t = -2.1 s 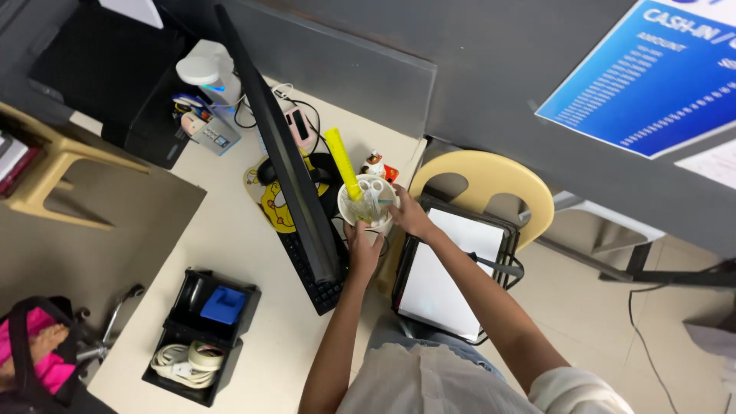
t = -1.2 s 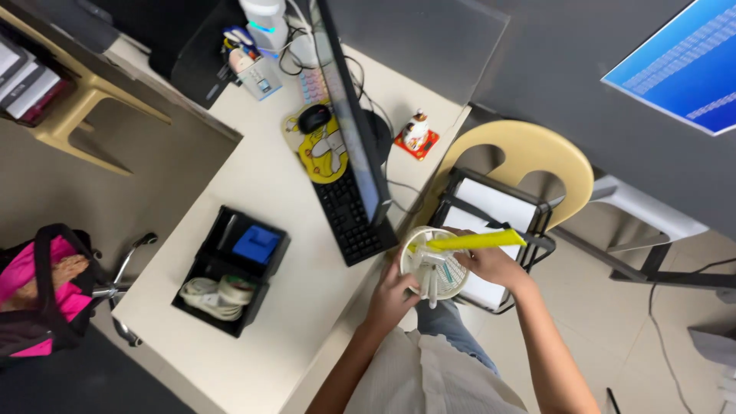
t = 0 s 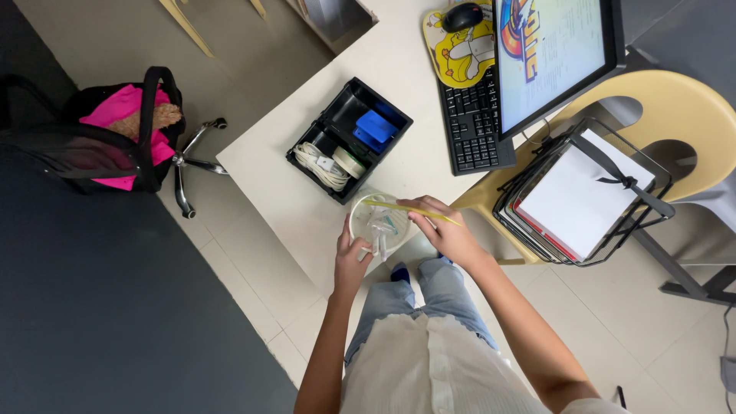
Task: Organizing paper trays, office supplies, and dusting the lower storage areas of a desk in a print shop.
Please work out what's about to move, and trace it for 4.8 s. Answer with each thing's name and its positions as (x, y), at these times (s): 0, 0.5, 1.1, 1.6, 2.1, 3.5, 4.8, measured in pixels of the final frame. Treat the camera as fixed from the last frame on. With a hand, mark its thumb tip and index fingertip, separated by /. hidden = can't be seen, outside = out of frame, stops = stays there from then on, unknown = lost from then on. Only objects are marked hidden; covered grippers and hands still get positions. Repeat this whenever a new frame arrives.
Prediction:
white mesh pen cup: (379, 223) (380, 225) (380, 226) (380, 224) (372, 221) (394, 180) (394, 180)
yellow ruler: (412, 210) (417, 244) (436, 246) (432, 219) (404, 237) (440, 161) (440, 161)
left hand: (374, 253)/(368, 249) (375, 255)/(371, 251) (375, 256)/(370, 252) (380, 253)/(373, 250) (378, 253)/(369, 247) (422, 231)/(417, 225) (596, 144)/(597, 127)
right hand: (408, 216)/(401, 204) (423, 249)/(405, 231) (439, 251)/(421, 225) (430, 223)/(424, 211) (413, 253)/(394, 232) (499, 218)/(506, 195) (688, 201)/(689, 202)

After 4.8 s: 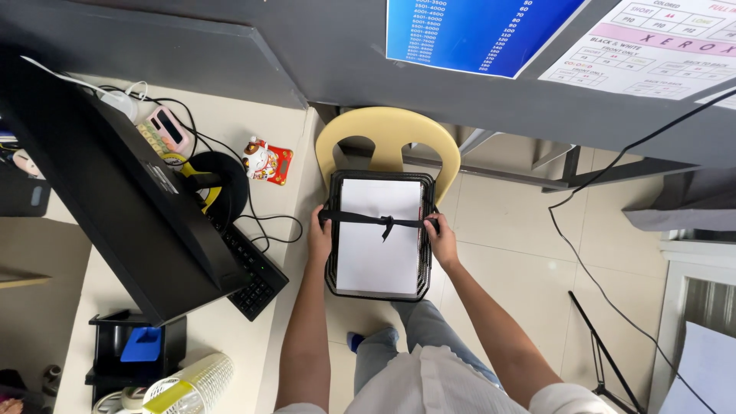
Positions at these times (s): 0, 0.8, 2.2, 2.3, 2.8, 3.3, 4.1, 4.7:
black mesh paper tray tied with ribbon: (379, 236) (383, 236) (367, 392) (365, 413) outside outside outside outside
left hand: (330, 219)/(320, 203) (328, 217)/(330, 218) outside outside outside outside outside outside
right hand: (425, 222)/(429, 218) (440, 225)/(434, 235) (387, 370)/(396, 375) (374, 394)/(386, 397) outside outside outside outside

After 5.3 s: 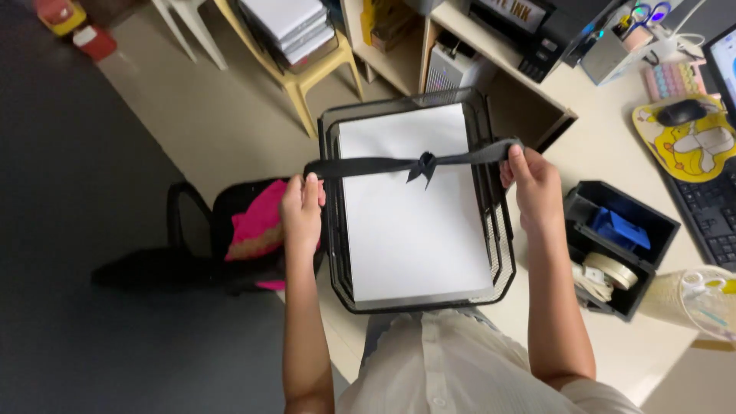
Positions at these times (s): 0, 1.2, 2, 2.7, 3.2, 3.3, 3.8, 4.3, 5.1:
black mesh paper tray tied with ribbon: (414, 202) (429, 153) (446, 162) (447, 146) (463, 171) (463, 186) (445, 276) (487, 324) (556, 288)
left hand: (313, 178)/(318, 193) (399, 54)/(395, 66) (442, 67)/(436, 77) (483, 29)/(472, 35) (550, 24)/(535, 35) (560, 43)/(543, 54) (585, 192)/(562, 192) (646, 272)/(620, 266) (723, 233)/(695, 231)
right hand: (514, 146)/(508, 171) (514, 96)/(501, 111) (528, 129)/(515, 139) (522, 135)/(504, 140) (523, 169)/(513, 165) (514, 191)/(507, 187) (452, 329)/(439, 308) outside/(496, 390) (611, 381)/(588, 360)

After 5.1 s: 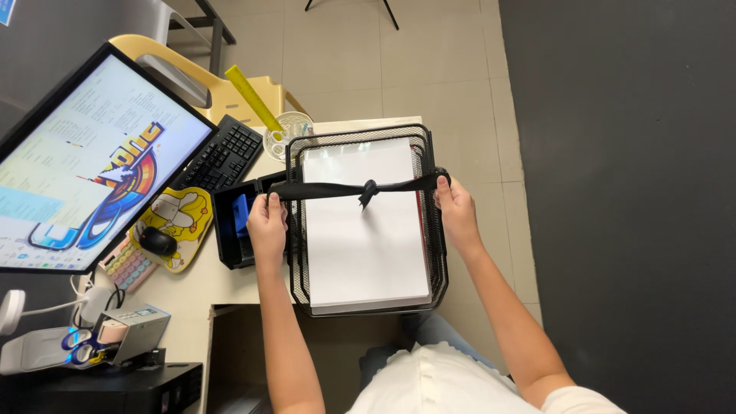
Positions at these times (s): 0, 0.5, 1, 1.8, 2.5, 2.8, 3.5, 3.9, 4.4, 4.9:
orange fluffy duster: hidden hidden hidden outside outside outside outside outside (320, 402) (293, 379)
left hand: (274, 195)/(282, 208) (269, 187)/(276, 199) (268, 203)/(265, 199) (386, 405)/(397, 390) outside outside outside outside outside (266, 398)/(265, 382)
right hand: (442, 179)/(436, 196) (435, 177)/(433, 195) (430, 187)/(423, 198) (413, 408)/(436, 390) outside outside outside outside outside/(330, 397) (334, 360)/(332, 349)

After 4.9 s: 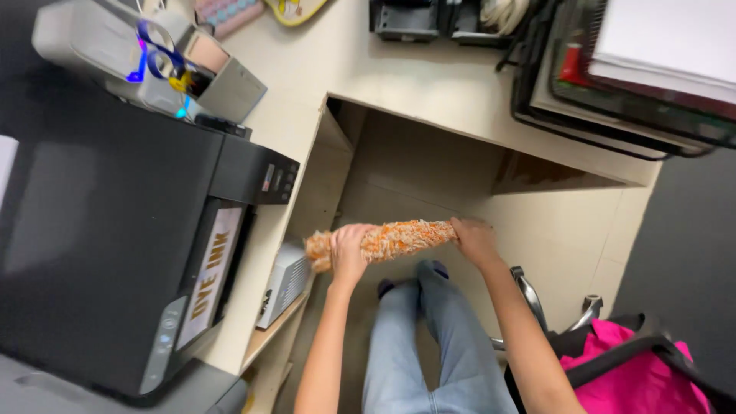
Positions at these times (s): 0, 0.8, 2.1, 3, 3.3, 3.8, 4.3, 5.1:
orange fluffy duster: (385, 241) (338, 188) (320, 150) (318, 149) (320, 155) (307, 155) stops
left hand: (366, 246)/(373, 226) (349, 199)/(332, 185) (360, 207)/(344, 196) (343, 217)/(333, 210) (342, 217)/(332, 211) (335, 215)/(324, 209) (328, 211)/(319, 205) (327, 211)/(320, 206)
right hand: (451, 235)/(453, 222) (383, 209)/(375, 194) (362, 179)/(356, 170) (350, 176)/(344, 165) (357, 163)/(356, 159) (337, 165)/(335, 159) (337, 163)/(331, 151) (339, 170)/(336, 164)

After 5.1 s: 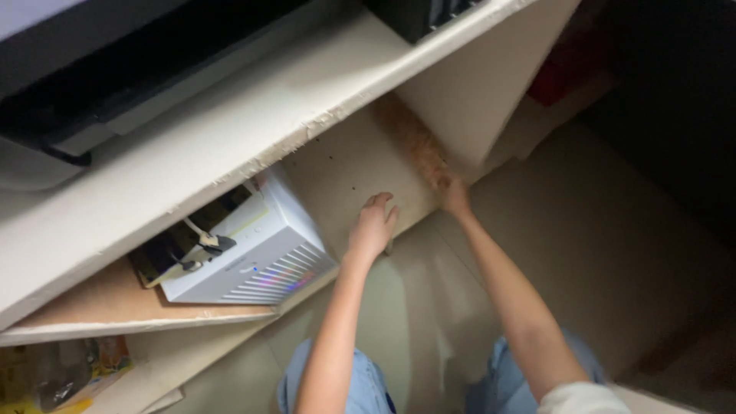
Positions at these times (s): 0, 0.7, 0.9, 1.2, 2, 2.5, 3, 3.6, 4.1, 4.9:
orange fluffy duster: (414, 143) (368, 169) (398, 160) (389, 189) (426, 208) (454, 193) (450, 197) (418, 171) (394, 165) (431, 155)
left hand: (395, 205)/(389, 193) (386, 218)/(376, 206) (389, 224)/(378, 214) (395, 232)/(385, 217) (443, 239)/(440, 223) (462, 236)/(458, 220) (443, 226)/(434, 211) (442, 233)/(432, 215) (423, 247)/(414, 231) (421, 207)/(415, 192)
right hand: (435, 184)/(435, 176) (406, 216)/(406, 211) (415, 214)/(413, 206) (440, 232)/(438, 222) (475, 263)/(472, 244) (490, 260)/(486, 239) (484, 254)/(480, 244) (454, 230)/(450, 219) (422, 204)/(425, 217) (465, 212)/(461, 190)

